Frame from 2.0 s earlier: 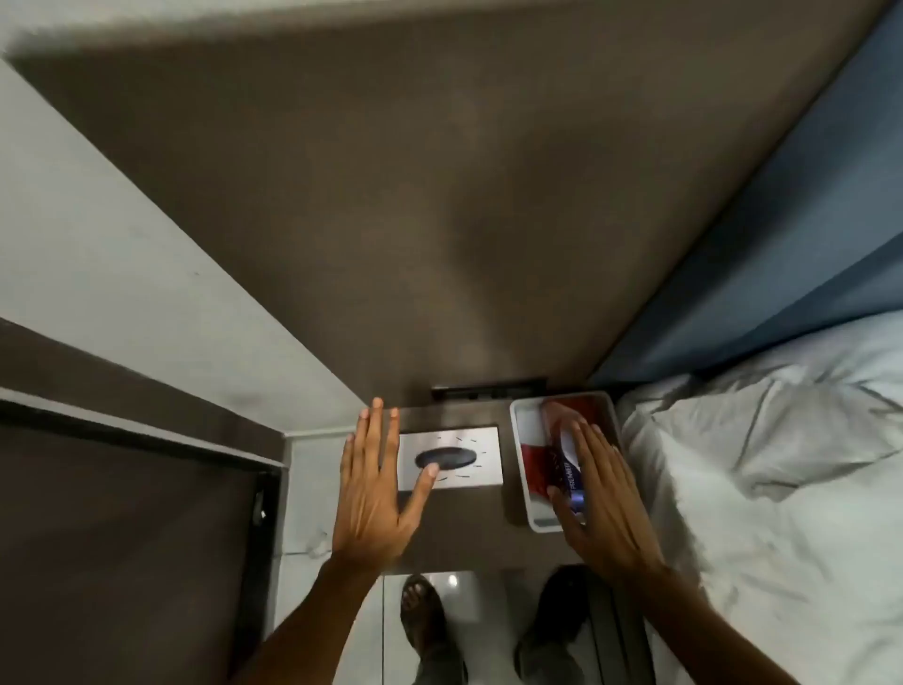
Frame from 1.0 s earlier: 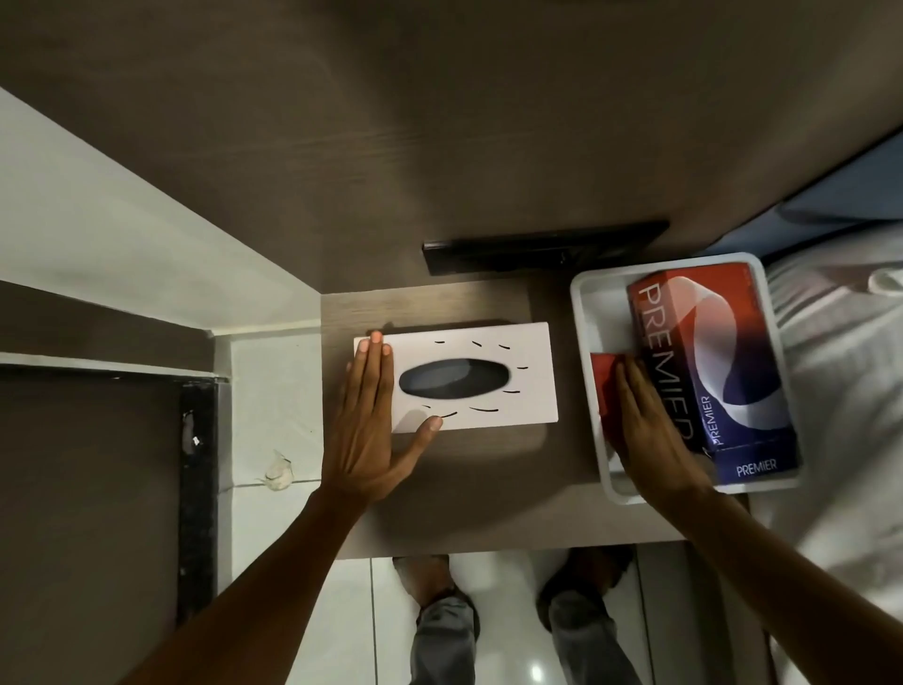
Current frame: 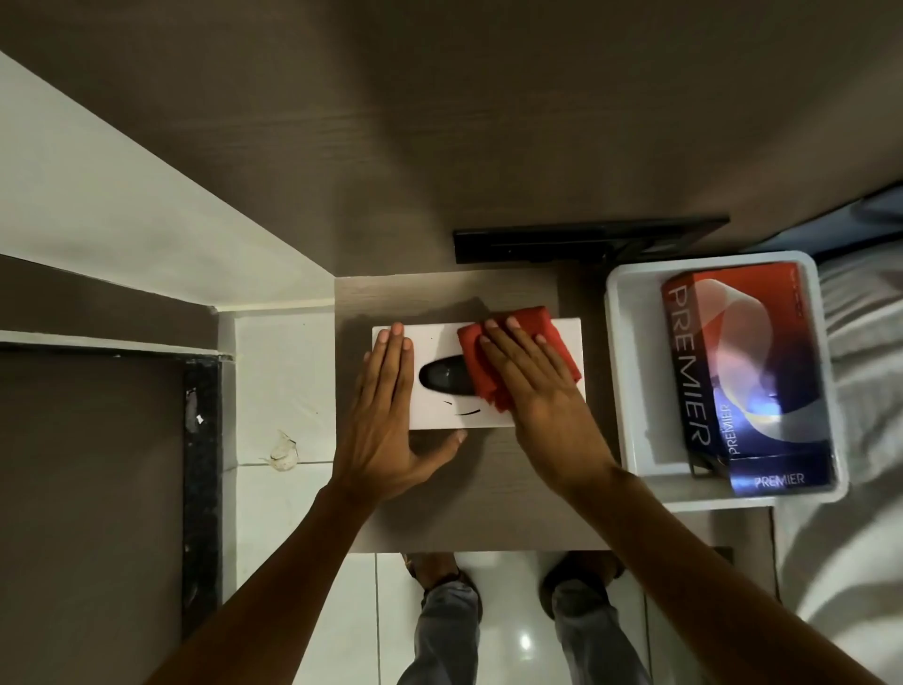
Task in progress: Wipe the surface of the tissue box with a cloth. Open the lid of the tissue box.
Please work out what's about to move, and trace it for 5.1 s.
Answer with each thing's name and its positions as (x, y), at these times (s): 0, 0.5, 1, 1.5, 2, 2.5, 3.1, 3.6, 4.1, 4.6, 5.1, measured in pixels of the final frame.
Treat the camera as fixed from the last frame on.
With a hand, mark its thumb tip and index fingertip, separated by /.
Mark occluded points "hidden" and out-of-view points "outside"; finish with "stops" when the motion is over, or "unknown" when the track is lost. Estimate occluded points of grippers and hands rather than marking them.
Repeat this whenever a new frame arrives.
red cloth: (516, 356) (485, 343) (495, 340) (557, 418) (570, 413) (501, 424) (529, 437) (661, 377) (646, 379) (656, 393) (656, 393)
left hand: (461, 424)/(402, 341) (460, 424)/(400, 346) (457, 424)/(397, 345) (459, 422)/(399, 340) (457, 423)/(399, 341) (451, 421)/(397, 344) (453, 424)/(396, 344) (455, 425)/(397, 343) (459, 425)/(399, 343) (434, 381)/(369, 344) (431, 365)/(387, 357)
right hand: (508, 405)/(493, 339) (476, 399)/(458, 334) (482, 390)/(465, 330) (545, 463)/(528, 404) (569, 466)/(547, 405) (525, 475)/(476, 426) (551, 482)/(510, 437) (647, 435)/(653, 360) (645, 442)/(653, 365) (585, 390)/(606, 336) (520, 372)/(571, 358)

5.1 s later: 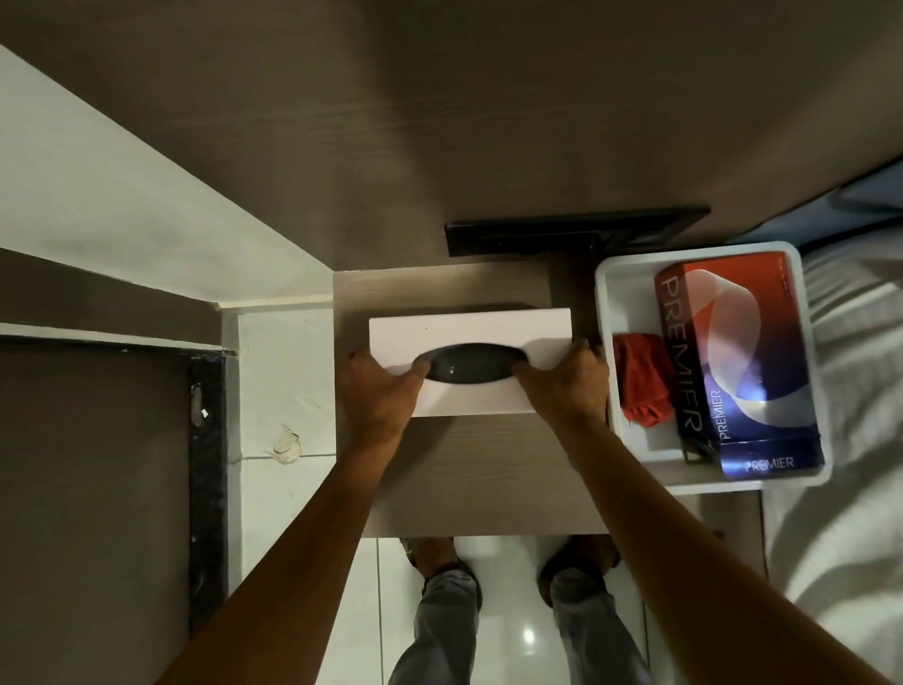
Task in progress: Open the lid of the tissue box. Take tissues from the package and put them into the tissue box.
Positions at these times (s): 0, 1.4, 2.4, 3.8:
white tissue box lid: (471, 363) (482, 503) (477, 477) (477, 477)
red and blue Premier tissue package: (739, 363) (739, 363) (739, 363) (790, 337)
left hand: (426, 355)/(384, 348) (431, 490)/(381, 473) (464, 479)/(395, 443) (841, 371)/(816, 343)
right hand: (511, 360)/(561, 347) (528, 503)/(578, 472) (583, 508)/(628, 453) (851, 454)/(853, 387)

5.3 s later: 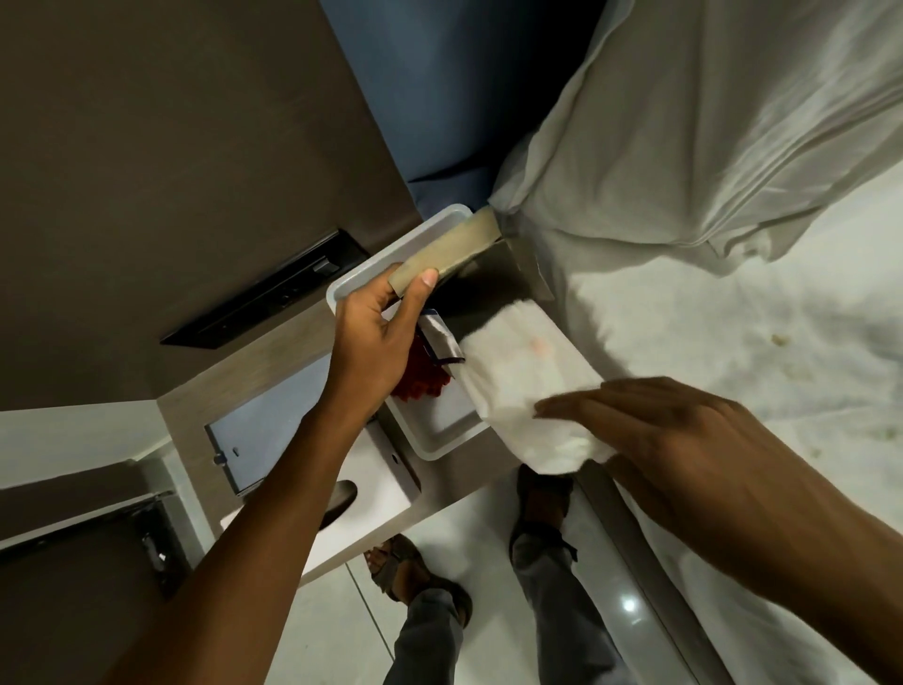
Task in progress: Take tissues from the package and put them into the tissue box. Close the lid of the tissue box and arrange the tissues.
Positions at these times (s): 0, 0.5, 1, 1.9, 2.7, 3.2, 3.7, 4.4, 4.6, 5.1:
white tissue box lid: (322, 508) (322, 508) (322, 508) (322, 508) (322, 508) (318, 511) (316, 510) (278, 420) stops
red and blue Premier tissue package: (463, 280) (457, 313) stops
stack of white tissues: (533, 384) (411, 432) (269, 487) (254, 428) (258, 424) (228, 434) stops
left hand: (423, 281)/(428, 273) (474, 387)/(472, 362) (239, 460)/(331, 448) (232, 433)/(238, 447) (241, 426)/(227, 424) (262, 558)/(233, 543) (258, 535)/(233, 544) (222, 440)/(202, 450) stops

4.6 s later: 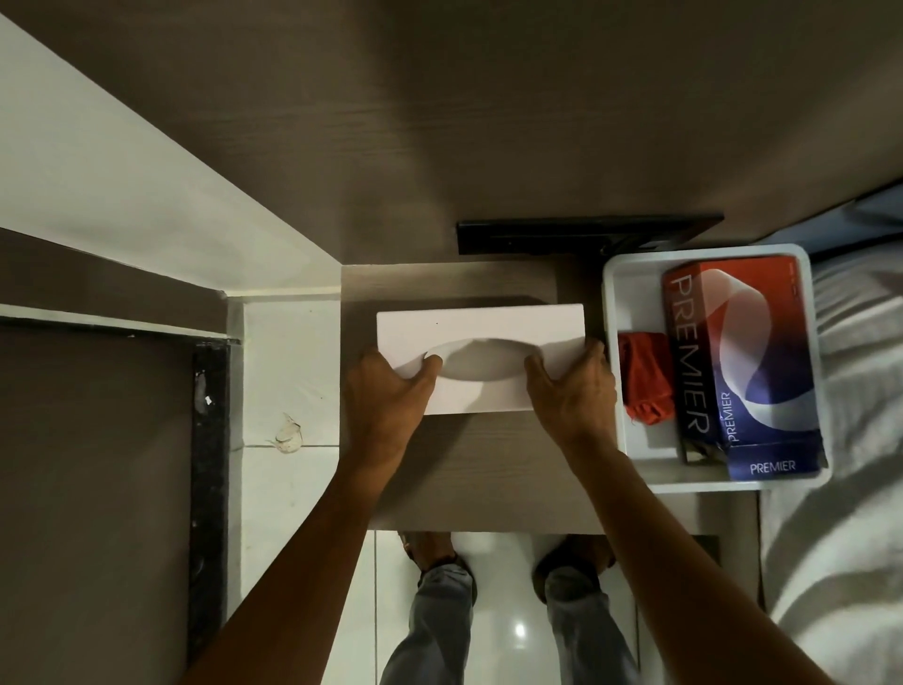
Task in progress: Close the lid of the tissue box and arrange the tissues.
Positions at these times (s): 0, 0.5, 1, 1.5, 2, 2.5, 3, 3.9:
stack of white tissues: (481, 360) (481, 360) (481, 360) (481, 360) (481, 360) (481, 360) (481, 360) (456, 369)
left hand: (433, 350)/(392, 345) (429, 353)/(390, 344) (429, 358)/(386, 342) (429, 362)/(378, 348) (427, 368)/(380, 353) (424, 358)/(374, 352) (422, 351)/(377, 337) (428, 382)/(385, 336)
right hand: (528, 351)/(582, 339) (525, 356)/(585, 338) (524, 362)/(572, 348) (519, 367)/(571, 351) (521, 369)/(581, 344) (521, 363)/(571, 351) (522, 365)/(573, 346) (496, 379)/(496, 370)

